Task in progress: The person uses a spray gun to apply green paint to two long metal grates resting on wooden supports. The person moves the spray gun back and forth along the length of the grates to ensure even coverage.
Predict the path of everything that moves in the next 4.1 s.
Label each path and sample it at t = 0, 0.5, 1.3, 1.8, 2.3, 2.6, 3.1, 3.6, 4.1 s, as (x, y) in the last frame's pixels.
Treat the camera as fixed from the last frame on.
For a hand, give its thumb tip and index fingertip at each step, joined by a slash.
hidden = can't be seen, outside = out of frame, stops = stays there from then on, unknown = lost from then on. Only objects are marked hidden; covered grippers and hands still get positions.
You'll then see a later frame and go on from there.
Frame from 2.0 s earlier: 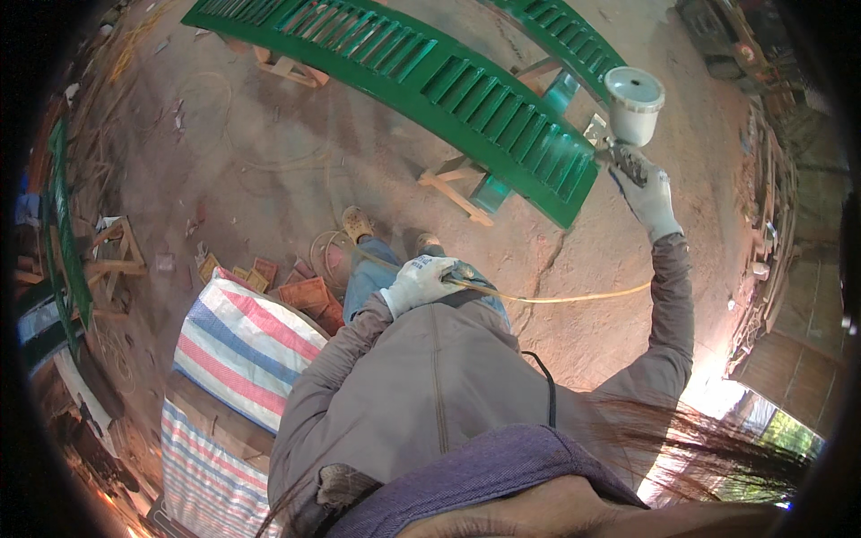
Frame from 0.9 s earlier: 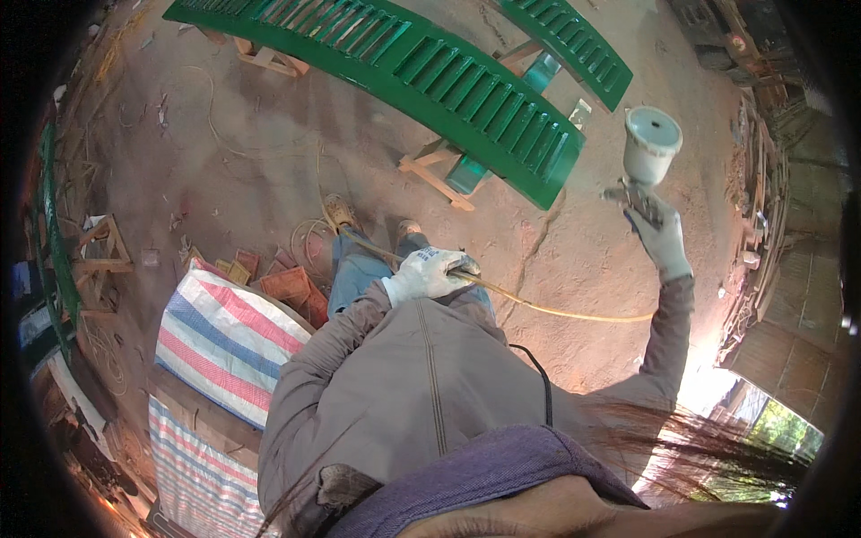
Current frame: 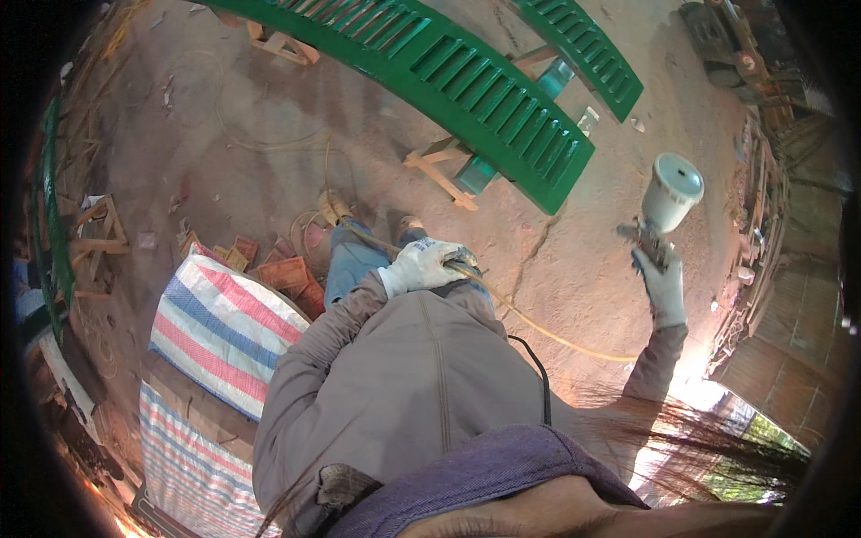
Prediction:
spray gun with white paint cup: (662, 218) (577, 125) (550, 69) (566, 35) outside outside outside outside outside
yellow air hose: (511, 308) (459, 285) (418, 237) (430, 241) (429, 233) (411, 212) (383, 209) (341, 208) (329, 182)
left hand: (466, 276)/(467, 260) (407, 240)/(408, 222) (355, 217)/(354, 202) (381, 238)/(377, 221) (375, 226)/(372, 210) (360, 211)/(357, 198) (330, 197)/(334, 186) (295, 190)/(296, 177) (285, 173)/(283, 158)
right hand: (636, 250)/(640, 230) (559, 168)/(562, 141) (523, 94)/(529, 82) (533, 51)/(539, 42) (490, 28)/(493, 18) (492, 9)/outside outside (401, 4)/outside outside

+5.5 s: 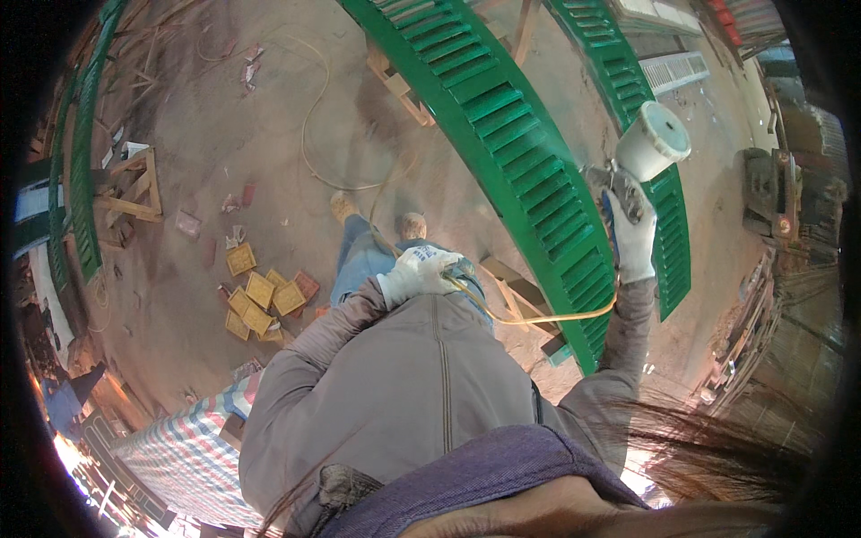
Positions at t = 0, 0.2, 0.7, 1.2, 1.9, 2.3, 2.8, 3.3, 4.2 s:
spray gun with white paint cup: (634, 167) (611, 173) (613, 133) (626, 99) (593, 72) (561, 44) (584, 20) (496, 3) outside
yellow air hose: (495, 320) (486, 328) (460, 297) (450, 270) (439, 269) (436, 261) (400, 229) (367, 234) (345, 124)
left hand: (460, 288)/(460, 268) (449, 284)/(450, 264) (417, 257)/(422, 238) (404, 240)/(412, 222) (396, 231)/(404, 214) (387, 226)/(396, 209) (351, 210)/(360, 193) (326, 204)/(334, 181) (312, 102)/(325, 97)
right hand: (608, 195)/(614, 175) (594, 209)/(598, 183) (585, 162)/(592, 141) (589, 119)/(598, 105) (565, 93)/(572, 84) (538, 77)/(545, 63) (544, 41)/(555, 29) (479, 37)/(489, 27) outside

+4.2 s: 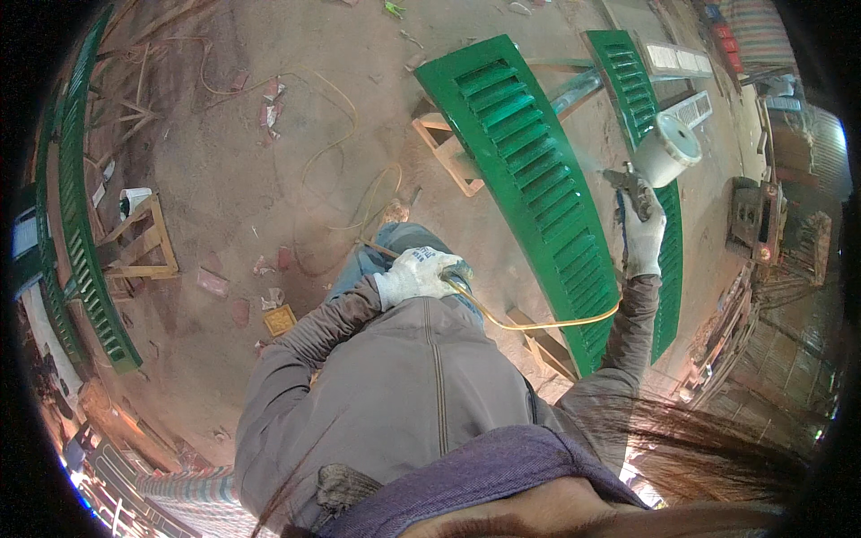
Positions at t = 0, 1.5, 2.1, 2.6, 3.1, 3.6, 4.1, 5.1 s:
spray gun with white paint cup: (650, 172) (622, 109) (586, 98) (593, 84) (619, 65) (426, 14) outside outside
yellow air hose: (500, 325) (472, 291) (474, 289) (467, 276) (427, 247) (288, 138) outside outside
left hand: (460, 289)/(461, 271) (436, 265)/(435, 235) (436, 254)/(437, 225) (422, 240)/(423, 221) (379, 206)/(386, 187) (300, 71)/(327, 68) outside outside
right hand: (622, 195)/(629, 177) (596, 132)/(608, 120) (570, 128)/(577, 114) (571, 116)/(580, 101) (581, 81)/(588, 73) (380, 46)/(394, 33) outside outside

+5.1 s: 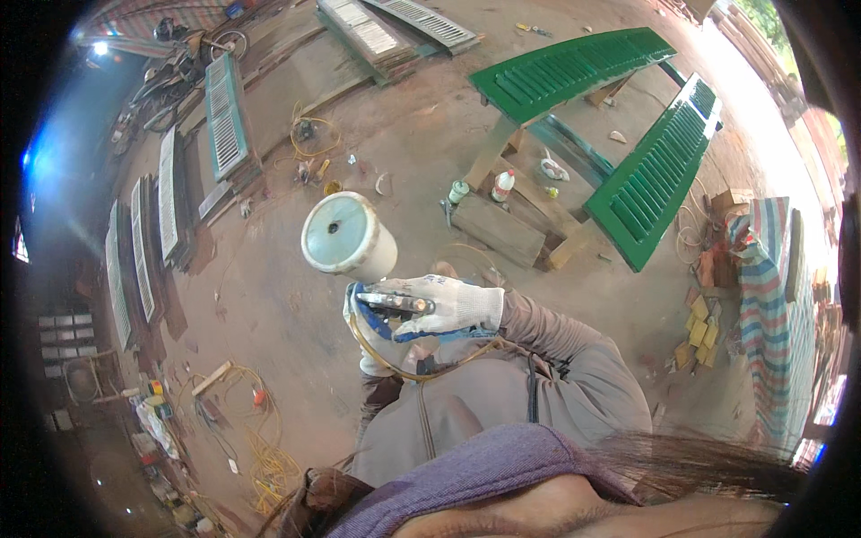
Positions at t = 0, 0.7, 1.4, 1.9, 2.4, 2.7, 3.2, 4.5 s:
spray gun with white paint cup: (370, 262) (411, 93) (687, 404) (778, 402) (800, 256) (785, 186) (755, 147) (625, 127)
yellow air hose: (401, 374) (356, 195) (523, 318) (666, 390) (732, 348) (737, 313) (733, 307) (672, 287)
left hand: (391, 305)/(382, 294) (392, 149)/(393, 133) (536, 296)/(536, 297) (669, 359)/(655, 361) (707, 318)/(700, 325) (711, 306)/(703, 315) (727, 334)/(715, 335) (684, 362)/(675, 358)
right hand: (401, 336)/(370, 294) (393, 136)/(396, 108) (648, 404)/(662, 403) (759, 403)/(760, 401) (789, 268)/(789, 257) (780, 197)/(777, 186) (749, 158)/(746, 149) (616, 136)/(614, 127)

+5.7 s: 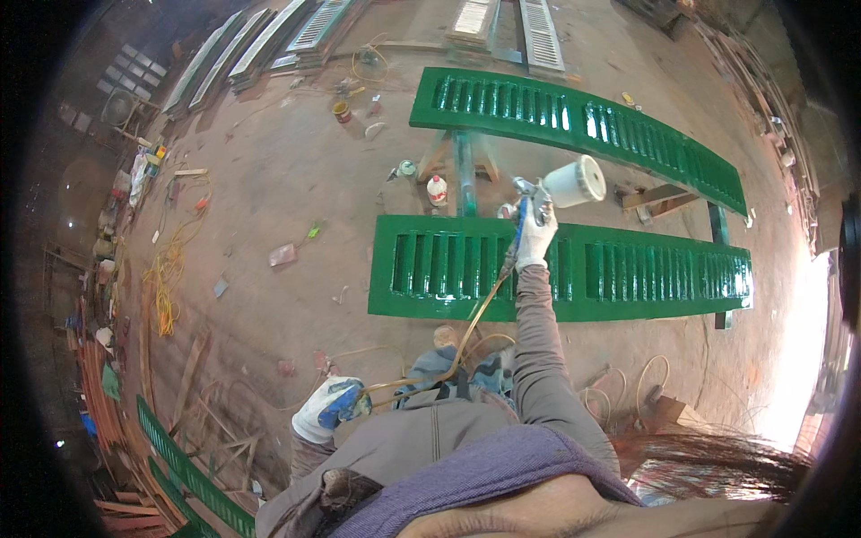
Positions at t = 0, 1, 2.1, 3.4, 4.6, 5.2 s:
spray gun with white paint cup: (552, 191) (687, 230) (658, 172) (692, 188) (702, 221) (756, 258)
yellow air hose: (444, 374) (601, 357) (573, 341) (635, 344) (695, 358) (734, 332)
left hand: (350, 396)/(359, 393) (549, 390)/(539, 411) (496, 386)/(500, 400) (587, 387)/(583, 391) (671, 378)/(663, 386) (721, 353)/(715, 349)
right hand: (531, 200)/(538, 188) (665, 223)/(673, 217) (633, 168)/(641, 161) (675, 184)/(676, 178) (691, 226)/(692, 218) (747, 250)/(749, 248)

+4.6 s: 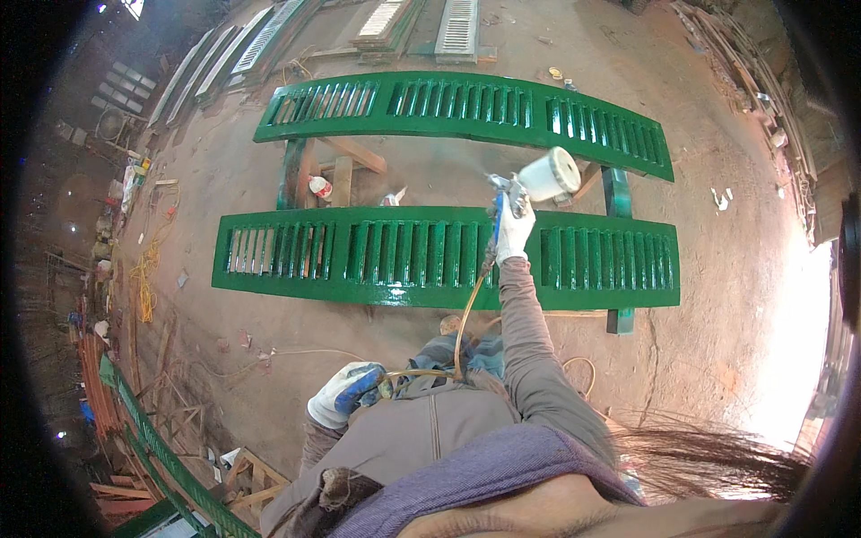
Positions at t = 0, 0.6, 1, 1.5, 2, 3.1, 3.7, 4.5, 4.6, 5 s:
spray gun with white paint cup: (529, 186) (671, 235) (705, 251) (718, 220) (658, 178) (606, 63) (568, 48) (532, 29) (525, 32) (486, 31)
yellow air hose: (455, 370) (556, 344) (591, 328) (618, 332) (615, 364) (603, 301) (608, 289) (573, 271) (573, 275) (556, 275)
left hand: (375, 381)/(378, 389) (487, 371)/(485, 364) (520, 364)/(528, 356) (555, 349)/(552, 364) (542, 354)/(539, 370) (553, 356)/(561, 343) (559, 342)/(567, 336) (522, 340)/(535, 325) (518, 338)/(532, 326) (500, 331)/(515, 329)
right hand: (505, 195)/(512, 183) (651, 224)/(658, 221) (686, 238)/(693, 236) (699, 212)/(702, 210) (648, 188)/(648, 183) (588, 83)/(592, 72) (558, 76)/(566, 64) (518, 58)/(521, 50) (515, 61)/(514, 55) (484, 60)/(487, 53)

